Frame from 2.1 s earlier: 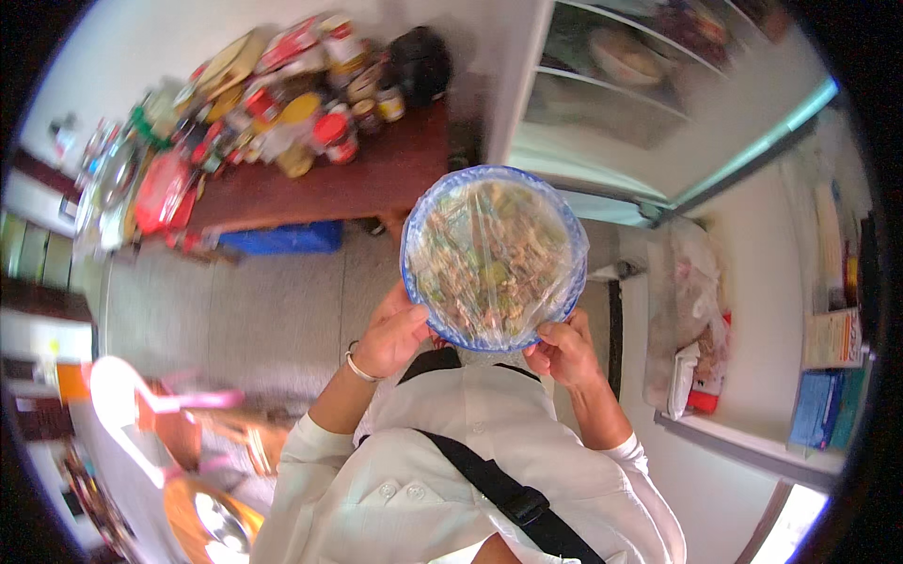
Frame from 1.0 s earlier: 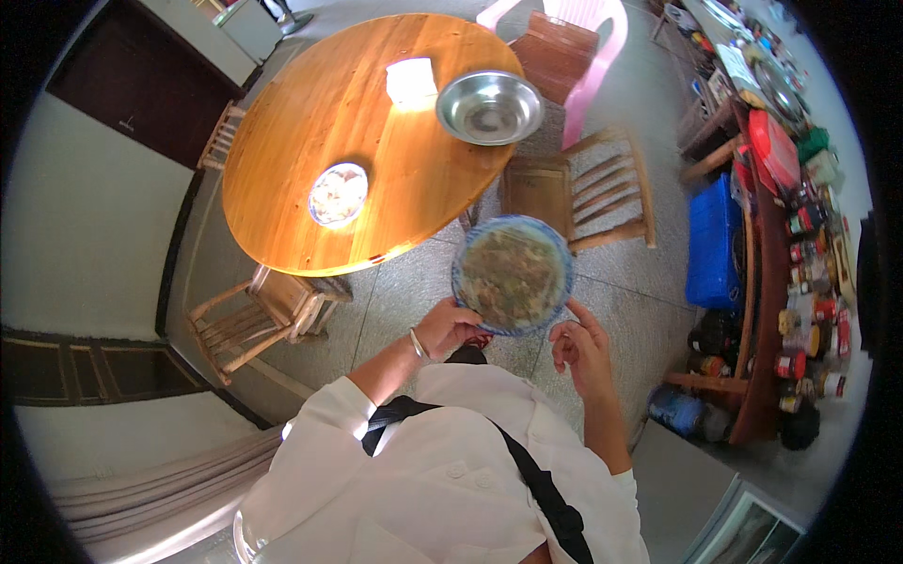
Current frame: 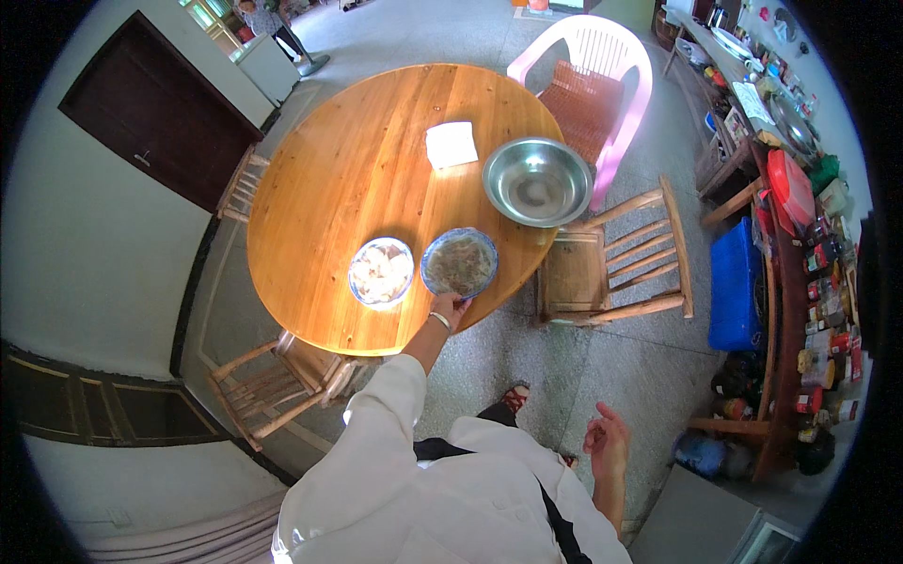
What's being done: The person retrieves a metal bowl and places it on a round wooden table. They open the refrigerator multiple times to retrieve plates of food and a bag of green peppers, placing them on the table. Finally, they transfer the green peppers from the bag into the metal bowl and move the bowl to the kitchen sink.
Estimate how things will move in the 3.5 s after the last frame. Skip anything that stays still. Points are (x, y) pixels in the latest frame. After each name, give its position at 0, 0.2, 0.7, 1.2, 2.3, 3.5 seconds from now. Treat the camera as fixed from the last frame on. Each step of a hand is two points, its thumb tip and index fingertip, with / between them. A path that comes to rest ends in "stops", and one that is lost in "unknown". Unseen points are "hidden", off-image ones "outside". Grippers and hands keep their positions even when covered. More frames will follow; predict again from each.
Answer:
left hand: (459, 294)/(458, 288) (456, 292)/(453, 284) (516, 329)/(513, 328) (535, 347)/(508, 338) (447, 303)/(462, 305) (434, 301)/(403, 300)
right hand: (605, 420)/(602, 406) (609, 424)/(605, 410) (638, 462)/(635, 449) (652, 471)/(649, 456) (644, 448)/(639, 434) (631, 446)/(629, 432)

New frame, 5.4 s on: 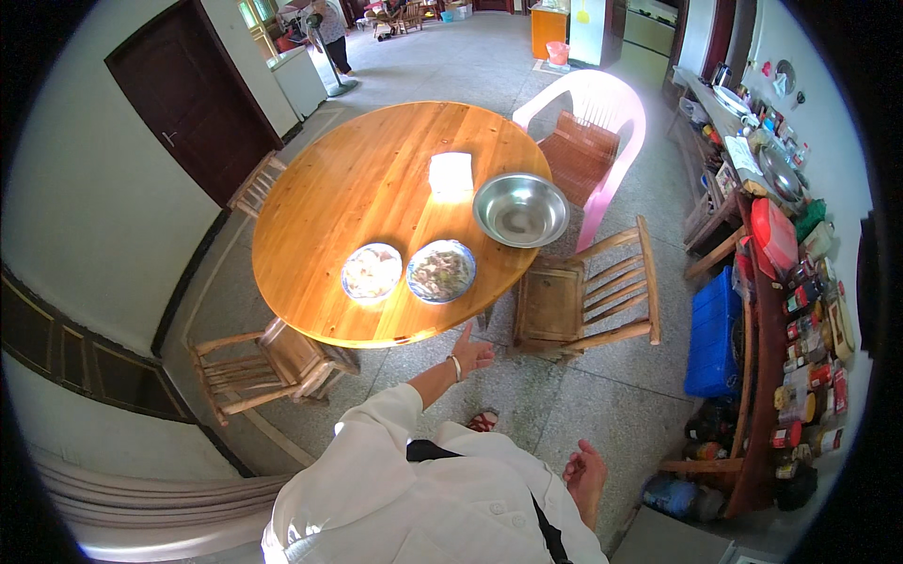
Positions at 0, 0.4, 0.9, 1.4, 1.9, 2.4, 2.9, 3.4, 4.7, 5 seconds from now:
white bowl of pale food chunks: hidden hidden hidden hidden hidden hidden hidden (748, 562) (691, 457) (702, 477)
left hand: (488, 345)/(469, 326) (492, 345)/(474, 326) (475, 327)/(487, 344) (556, 361)/(552, 342) (595, 435)/(588, 417) (609, 454)/(599, 429) (618, 436)/(610, 421) (644, 481)/(657, 447) (646, 464)/(660, 423) (484, 336)/(495, 338)
right hand: (584, 455)/(583, 442) (583, 455)/(582, 443) (590, 451)/(589, 442) outside/(712, 563) unknown

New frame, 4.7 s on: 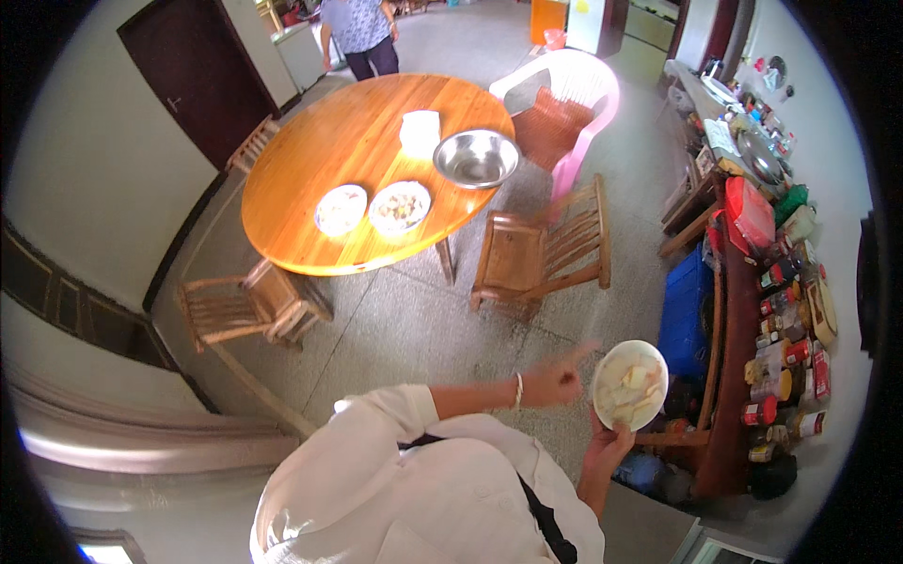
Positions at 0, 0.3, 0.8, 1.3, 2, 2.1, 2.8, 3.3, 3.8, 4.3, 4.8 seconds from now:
white bowl of pale food chunks: (629, 385) (647, 415) (682, 475) outside hidden hidden hidden hidden hidden hidden hidden
left hand: (577, 385)/(591, 340) (428, 256)/(443, 264) (437, 273)/(432, 262) (532, 417)/(552, 407) (573, 443)/(590, 433) (574, 442)/(591, 432) (586, 461)/(604, 449) (553, 443)/(569, 427) (459, 306)/(478, 329) (423, 247)/(404, 236) (420, 245)/(405, 235)
right hand: (622, 422)/(633, 398) (635, 450)/(646, 427) (657, 501)/(669, 484) outside unknown

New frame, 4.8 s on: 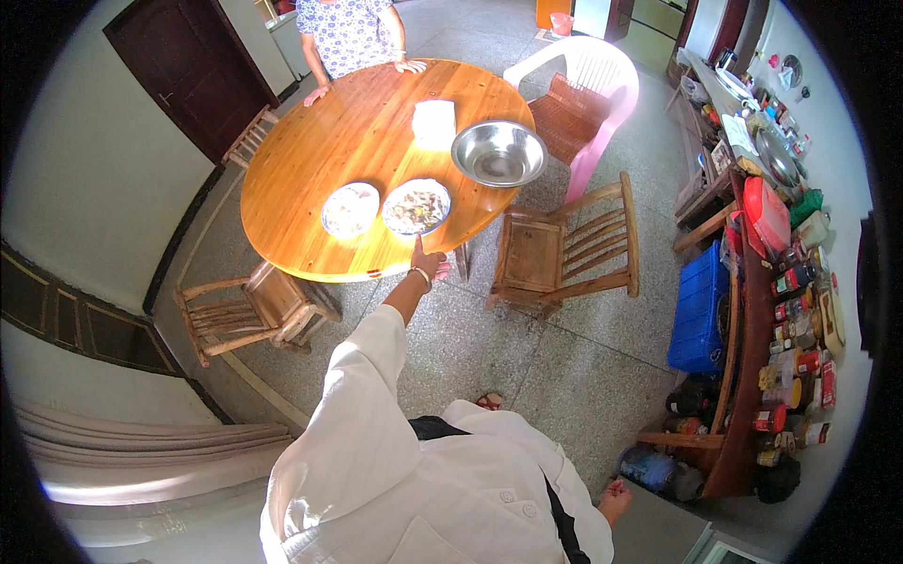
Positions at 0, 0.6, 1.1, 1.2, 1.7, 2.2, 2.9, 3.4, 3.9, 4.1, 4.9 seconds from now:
left hand: (440, 251)/(422, 238) (443, 242)/(419, 230) (433, 234)/(435, 237) (420, 222)/(443, 243) (476, 312)/(478, 292) (495, 401)/(523, 390) (491, 304)/(501, 287) (559, 460)/(588, 459) (605, 512)/(625, 508) (612, 519)/(631, 514) (630, 509)/(645, 506)
right hand: (626, 488)/(622, 484) (619, 496)/(615, 492) (613, 491)/(609, 491) (611, 491)/(607, 493) (613, 483)/(609, 483) (595, 477)/(596, 477) (596, 483)/(595, 483) (635, 542)/(638, 538) unknown

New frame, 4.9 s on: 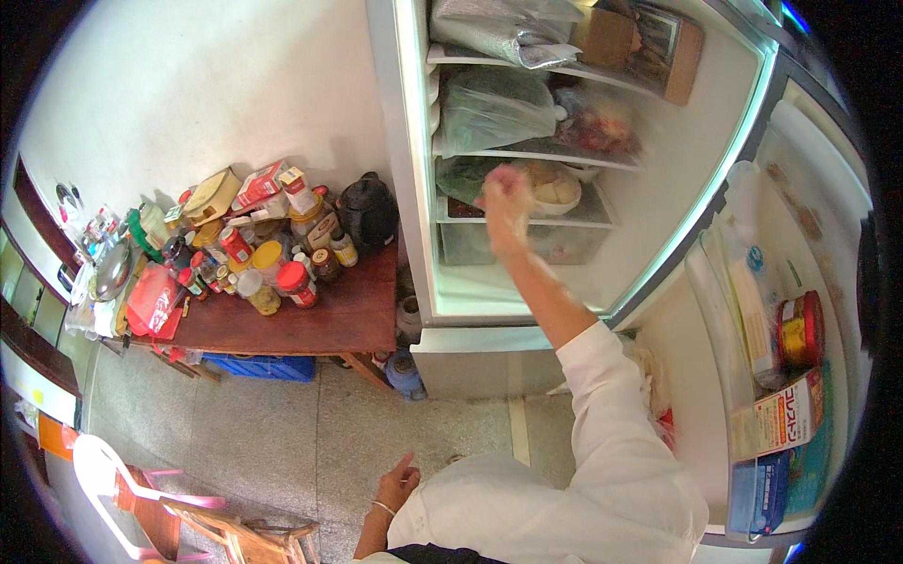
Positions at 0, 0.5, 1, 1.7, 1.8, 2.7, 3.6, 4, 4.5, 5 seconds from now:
white bowl of pale food chunks: (550, 188) (550, 188) (550, 188) (550, 188) (550, 188) (542, 189) (514, 180) (514, 180) hidden hidden
plastic bag of green peppers: (463, 179) (463, 179) (466, 181) (470, 180) (479, 184) (479, 213) (403, 375) (307, 481) (309, 560) outside
left hand: (417, 476)/(411, 454) (421, 481)/(413, 461) (427, 481)/(420, 461) (455, 366)/(435, 328) (468, 314)/(442, 280) (481, 260)/(464, 236) (400, 439)/(386, 418) (298, 510)/(271, 490) outside/(279, 555) outside
right hand: (489, 179)/(501, 167) (446, 191)/(465, 157) (457, 175)/(469, 165) (489, 205)/(494, 190) (498, 208)/(501, 193) (559, 203)/(567, 196) (454, 333)/(433, 326) (359, 429)/(341, 425) (365, 516)/(346, 506) (613, 499)/(593, 493)

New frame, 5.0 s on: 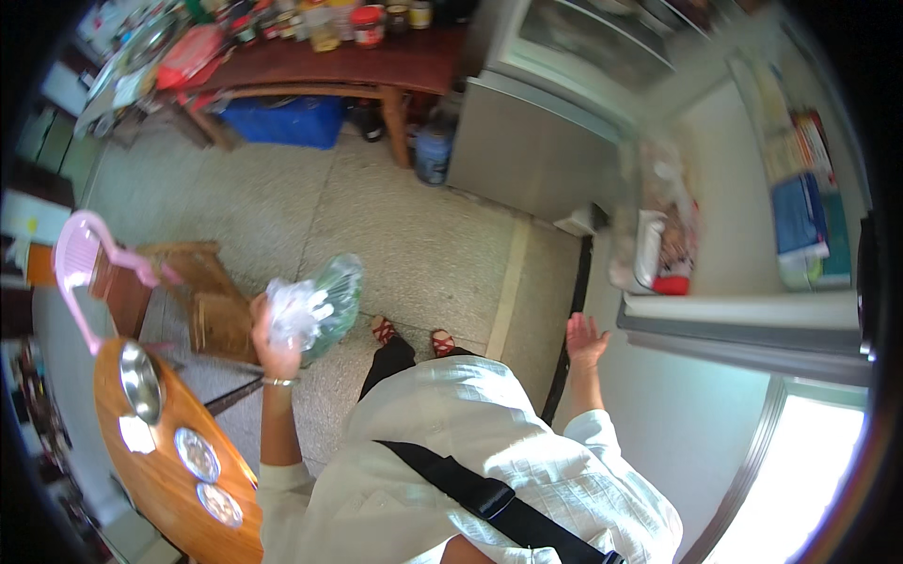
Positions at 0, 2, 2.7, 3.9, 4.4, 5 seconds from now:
plastic bag of green peppers: (319, 307) (229, 340) (235, 342) (158, 334) (115, 384) (92, 370)
wooden slat-back chair: (212, 303) (212, 303) (201, 291) (231, 203) (231, 203) hidden
metal bowl: (140, 384) (140, 384) (140, 384) (140, 384) (142, 381) (109, 372)
left hand: (298, 314)/(289, 294) (232, 346)/(206, 348) (243, 346)/(212, 386) (162, 341)/(159, 346) (115, 373)/(114, 380) (90, 358)/(88, 363)
right hand: (611, 327)/(592, 316) (356, 154)/(356, 160) (219, 250)/(224, 246) (206, 247)/(204, 245) (159, 346)/(168, 350) (121, 345)/(125, 347)

